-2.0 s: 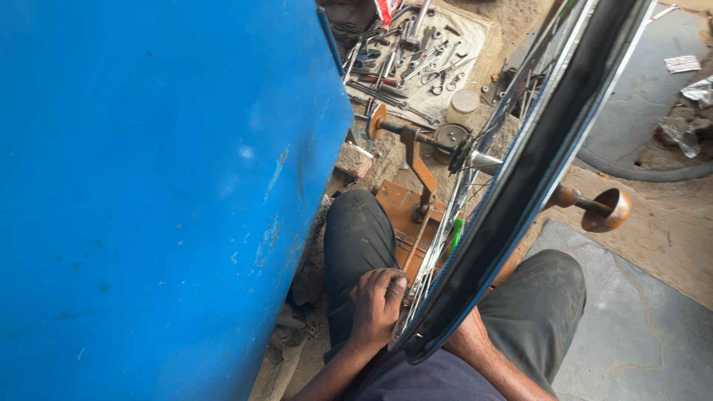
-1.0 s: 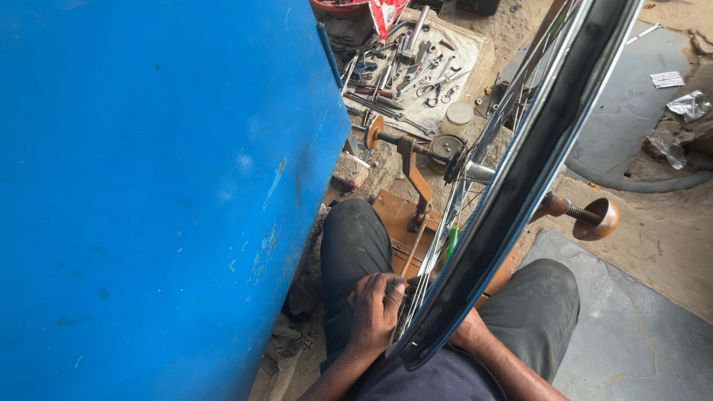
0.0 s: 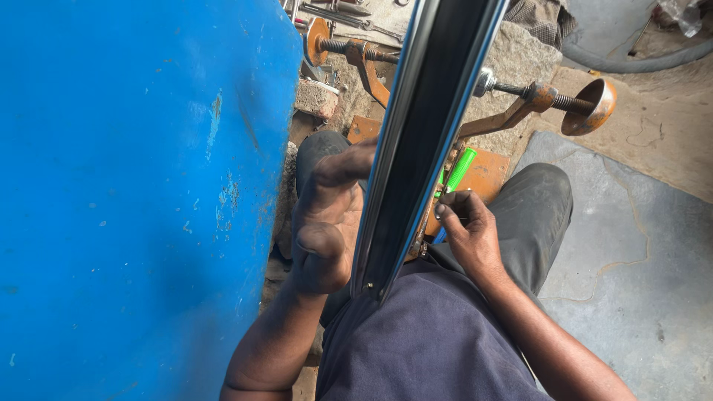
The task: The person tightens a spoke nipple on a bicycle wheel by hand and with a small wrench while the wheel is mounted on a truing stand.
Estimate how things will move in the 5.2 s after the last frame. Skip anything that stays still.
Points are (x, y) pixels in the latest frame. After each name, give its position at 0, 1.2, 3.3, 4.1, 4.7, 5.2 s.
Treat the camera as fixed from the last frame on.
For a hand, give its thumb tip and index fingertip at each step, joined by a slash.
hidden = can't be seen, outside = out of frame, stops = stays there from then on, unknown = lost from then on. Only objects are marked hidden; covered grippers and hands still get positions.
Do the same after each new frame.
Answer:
bicycle wheel: (423, 139) (395, 165) (374, 165) (366, 171) (367, 167) (348, 168)
small metal spoke wrench: (442, 203) (429, 257) (463, 259) (463, 258) hidden hidden
left hand: (315, 239)/(380, 165) (359, 267)/(351, 260) (380, 40)/(379, 7) (361, 101)/(352, 75) (358, 56)/(345, 36) (384, 185)/(377, 175)
right hand: (441, 209)/(442, 205) (424, 266)/(428, 260) (468, 250)/(462, 254) (466, 247)/(462, 251) (451, 258)/(444, 259) (451, 256)/(441, 258)

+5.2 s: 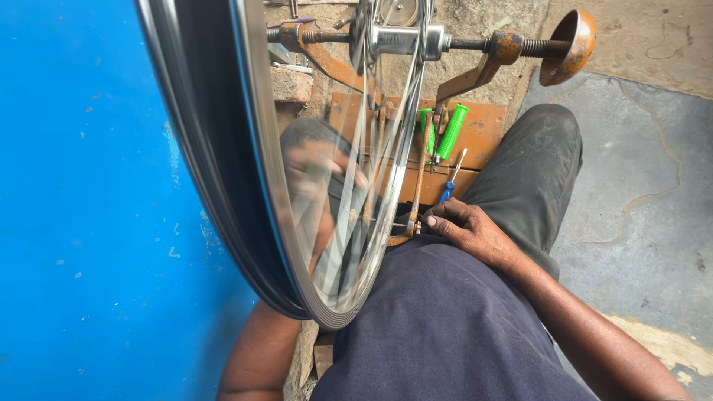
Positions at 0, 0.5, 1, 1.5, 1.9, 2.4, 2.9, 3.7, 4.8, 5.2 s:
bicycle wheel: (301, 150) (293, 152) (299, 156) (302, 156) (303, 156) (303, 157) (306, 158) (313, 157) (329, 157) (336, 157)
small metal spoke wrench: hidden hidden hidden hidden hidden hidden hidden (422, 209) (382, 209) (380, 210)
left hand: (337, 163)/(333, 152) (343, 204)/(337, 195) (363, 261)/(362, 229) (361, 246)/(349, 220) (362, 246)/(350, 224) (356, 243)/(353, 225) (364, 252)/(365, 232) (371, 275)/(366, 241) (346, 226)/(347, 203) (346, 227)/(348, 205)
right hand: (430, 220)/(426, 220) (422, 232)/(422, 223) (421, 230)/(422, 221) (419, 227)/(419, 221) (420, 225)/(420, 221) (418, 227)/(418, 222) (419, 225)/(417, 225) (425, 211)/(425, 205) (384, 207)/(383, 201) (382, 208)/(377, 201)

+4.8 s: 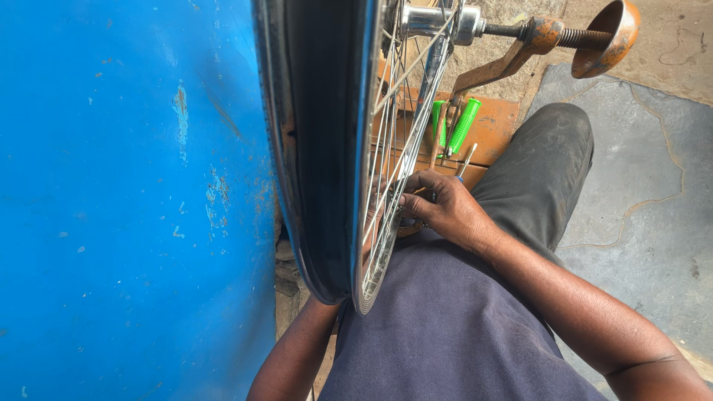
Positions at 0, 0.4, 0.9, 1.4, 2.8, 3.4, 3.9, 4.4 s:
bicycle wheel: (348, 145) (355, 146) (355, 146) (345, 142) (362, 146) (367, 147) (368, 147) (362, 147)
small metal spoke wrench: (399, 202) (397, 202) (398, 205) (400, 200) (402, 197) (404, 188) (406, 181) (404, 181)
left hand: (362, 217)/(363, 194) (362, 219)/(363, 195) (363, 216)/(363, 193) (371, 206)/(375, 183) (368, 216)/(368, 192) (368, 185)/(370, 161) (370, 205)/(372, 182) (365, 220)/(366, 198)
right hand: (402, 200)/(400, 194) (400, 200)/(394, 193) (398, 208)/(390, 199) (406, 197)/(398, 192) (403, 193)/(406, 182) (389, 198)/(399, 183) (406, 185)/(404, 164) (407, 186)/(405, 169)

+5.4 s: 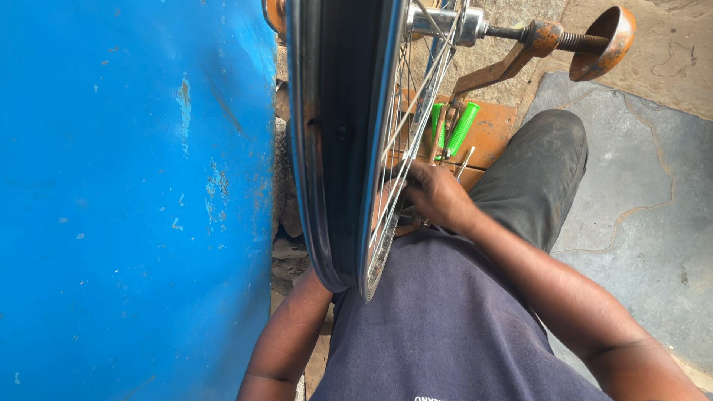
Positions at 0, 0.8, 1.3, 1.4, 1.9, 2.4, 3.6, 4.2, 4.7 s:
small metal spoke wrench: (401, 185) (402, 185) (400, 187) (402, 186) (399, 187) (402, 191) (450, 167) (451, 178) (450, 182)
left hand: (372, 200)/(373, 179) (371, 205)/(372, 185) (367, 199)/(369, 178) (363, 194)/(365, 172) (324, 197)/(322, 158) (300, 233)/(319, 164) (347, 222)/(329, 191) (365, 267)/(350, 238) (364, 263)/(353, 240)
right hand: (399, 185)/(396, 176) (401, 187)/(409, 177) (398, 188)/(395, 172) (402, 188)/(393, 175) (400, 188)/(400, 173) (403, 194)/(396, 168) (455, 167)/(452, 159) (452, 175)/(451, 168) (450, 179)/(448, 173)

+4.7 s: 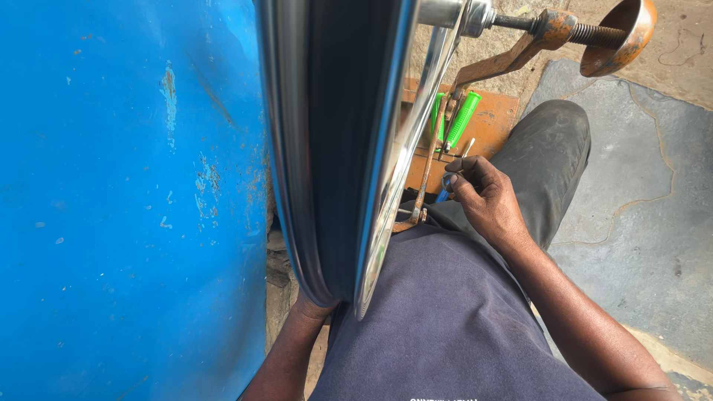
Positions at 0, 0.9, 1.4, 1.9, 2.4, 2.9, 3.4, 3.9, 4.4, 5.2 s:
bicycle wheel: (351, 145) (368, 144) (378, 144) (374, 144) (361, 144) (355, 142) (359, 143) (355, 142) (368, 142) (371, 144)
small metal spoke wrench: (450, 180) (398, 208) (404, 198) (410, 189) (415, 180) (399, 194) (393, 196) (422, 172) (403, 192) (398, 199)
left hand: (360, 261)/(349, 237) (347, 259)/(345, 256) (375, 241)/(374, 218) (368, 234)/(372, 210) (357, 232)/(363, 208) (358, 227)/(365, 204) (360, 220)/(369, 196) (351, 219)/(364, 197) (341, 236)/(359, 218) (344, 226)/(362, 208)
right hand: (451, 177)/(449, 170) (400, 205)/(391, 190) (387, 215)/(392, 200) (387, 204)/(378, 202) (416, 180)/(420, 171) (397, 198)/(401, 182) (391, 201)/(380, 192) (425, 171)/(420, 157) (402, 187)/(404, 172) (396, 201)/(406, 182)

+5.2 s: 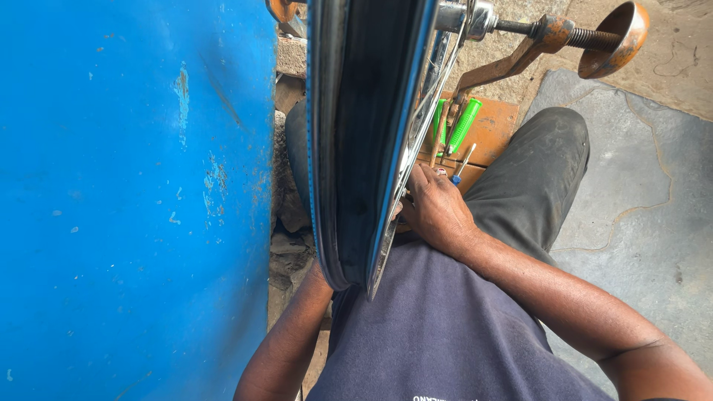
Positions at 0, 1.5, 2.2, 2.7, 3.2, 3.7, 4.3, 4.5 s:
small metal spoke wrench: (402, 198) (411, 178) hidden hidden hidden hidden hidden hidden
left hand: (349, 224)/(367, 207) (364, 263)/(355, 216) (378, 269)/(351, 201) (381, 260)/(359, 205) unknown
right hand: (400, 200)/(410, 181) (415, 176)/(415, 163) (401, 184)/(410, 169) (400, 198)/(412, 179) (414, 173)/(411, 160) (402, 181)/(403, 169) (395, 189)/(400, 175) (395, 187)/(400, 170)

